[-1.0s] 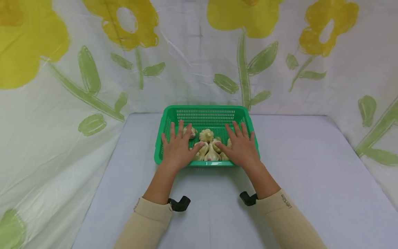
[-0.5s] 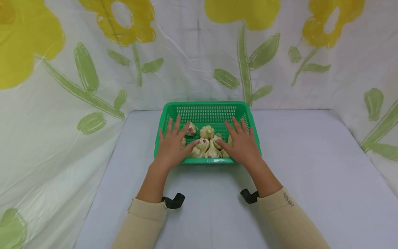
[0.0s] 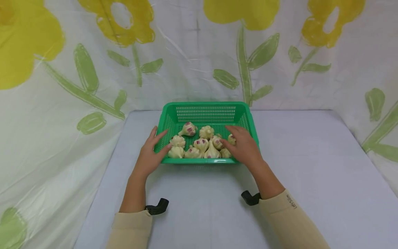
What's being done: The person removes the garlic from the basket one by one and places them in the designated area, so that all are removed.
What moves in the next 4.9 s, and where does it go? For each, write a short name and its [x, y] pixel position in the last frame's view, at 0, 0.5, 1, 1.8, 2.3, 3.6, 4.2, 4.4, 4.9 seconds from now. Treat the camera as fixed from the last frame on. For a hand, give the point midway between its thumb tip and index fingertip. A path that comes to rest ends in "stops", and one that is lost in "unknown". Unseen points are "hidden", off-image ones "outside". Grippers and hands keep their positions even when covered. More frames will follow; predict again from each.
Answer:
garlic bulb with purple marks: [212, 152] [212, 152] [212, 152] [211, 153] [210, 153] [207, 146] stops
left hand: [166, 138] [159, 145] stops
right hand: [221, 134] [221, 138] [215, 144] [206, 152] [208, 152] [203, 145] stops

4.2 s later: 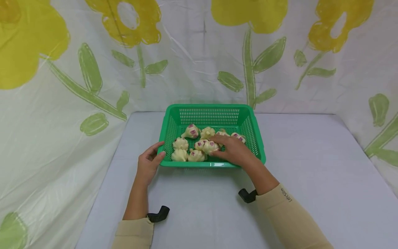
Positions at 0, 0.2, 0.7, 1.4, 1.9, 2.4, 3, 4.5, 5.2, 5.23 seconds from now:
garlic bulb with purple marks: [211, 147] [211, 147] [211, 146] [212, 144] [220, 137] [258, 121] [270, 133] stops
right hand: [207, 146] [208, 145] [208, 144] [209, 142] [219, 136] [258, 118] [270, 130] stops

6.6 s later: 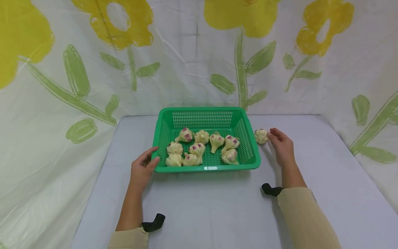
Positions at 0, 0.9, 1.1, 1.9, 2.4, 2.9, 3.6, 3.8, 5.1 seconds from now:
garlic bulb with purple marks: [229, 157] [229, 157] [229, 157] [223, 155] [221, 155] [218, 153] [217, 152] [217, 150] [221, 140]
right hand: [268, 130] [227, 147] [226, 151] [219, 157] [214, 156] [213, 153] [212, 151] [213, 149] [218, 138]

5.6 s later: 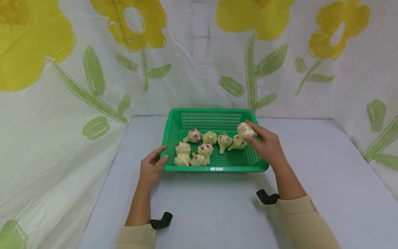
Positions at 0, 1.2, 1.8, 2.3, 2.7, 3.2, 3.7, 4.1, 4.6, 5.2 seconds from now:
garlic bulb with purple marks: [246, 131] [292, 129] [295, 136] [289, 140] [287, 139] stops
right hand: [243, 130] [295, 125] [298, 134] [293, 137] [290, 136] [287, 136] [285, 135] [285, 135] [286, 135] [287, 125]

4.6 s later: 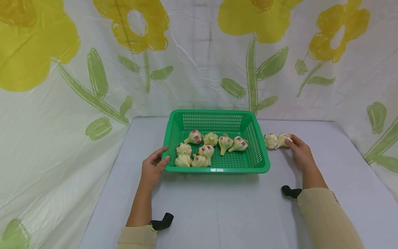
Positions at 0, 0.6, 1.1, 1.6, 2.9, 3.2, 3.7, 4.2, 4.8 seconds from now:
garlic bulb with purple marks: [225, 143] [225, 143] [225, 143] [225, 143] [220, 155] stops
right hand: [287, 136] [288, 127] [254, 122] [225, 129] [217, 151] [216, 153] stops

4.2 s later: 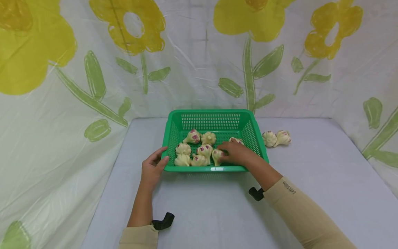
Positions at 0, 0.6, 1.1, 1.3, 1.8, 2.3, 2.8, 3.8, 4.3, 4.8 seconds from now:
garlic bulb with purple marks: [218, 155] [216, 155] [216, 155] [216, 155] [217, 153] [220, 149] [234, 142] [300, 126] [306, 139] [302, 143]
right hand: [214, 155] [214, 154] [214, 154] [214, 154] [214, 150] [217, 147] [232, 139] [301, 124] [306, 138] [303, 141]

